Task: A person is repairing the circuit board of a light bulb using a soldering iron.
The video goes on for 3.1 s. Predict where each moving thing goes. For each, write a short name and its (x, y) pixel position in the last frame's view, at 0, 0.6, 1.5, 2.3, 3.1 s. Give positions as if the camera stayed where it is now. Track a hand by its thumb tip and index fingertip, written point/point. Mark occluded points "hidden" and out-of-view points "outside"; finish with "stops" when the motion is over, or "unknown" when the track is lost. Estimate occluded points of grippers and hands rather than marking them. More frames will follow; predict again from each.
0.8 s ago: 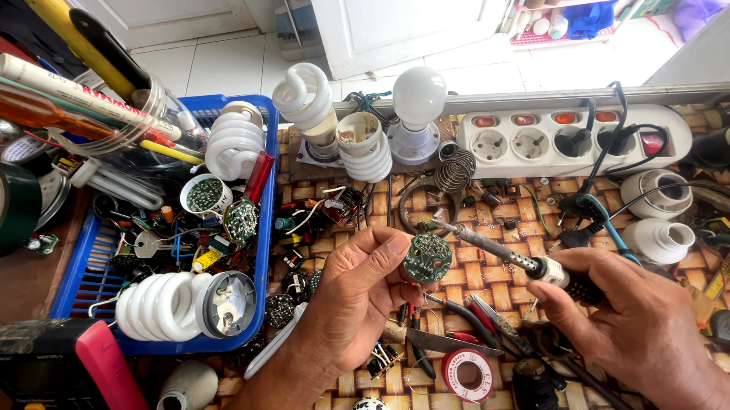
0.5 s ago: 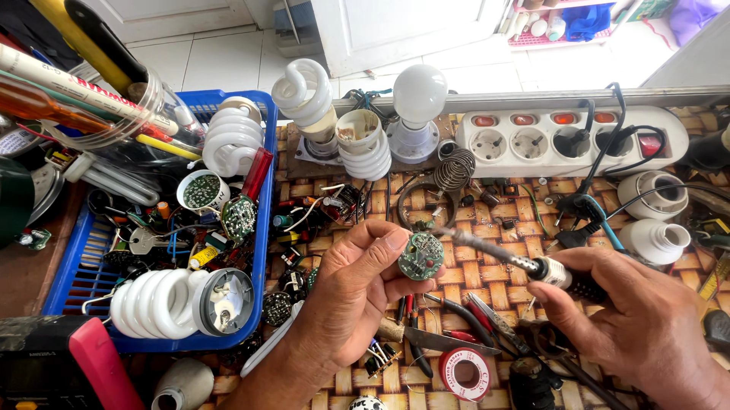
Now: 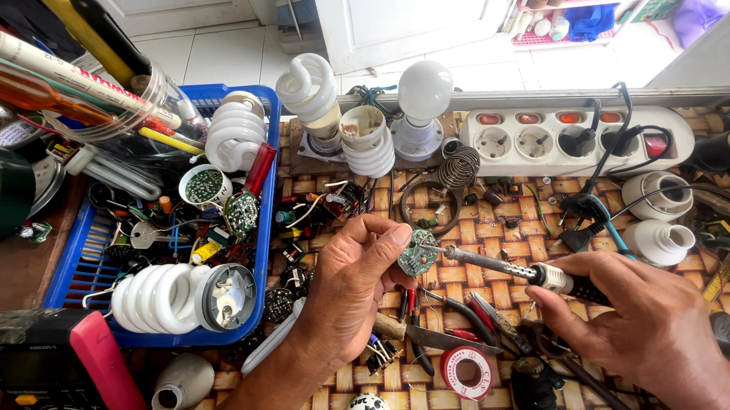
round green circuit board: (417, 253) (416, 251) (415, 251) (410, 256) (402, 260)
left hand: (403, 235)/(401, 237) (406, 235)/(403, 237) (405, 233)/(401, 228) (405, 232)/(408, 245) (404, 230)/(405, 251)

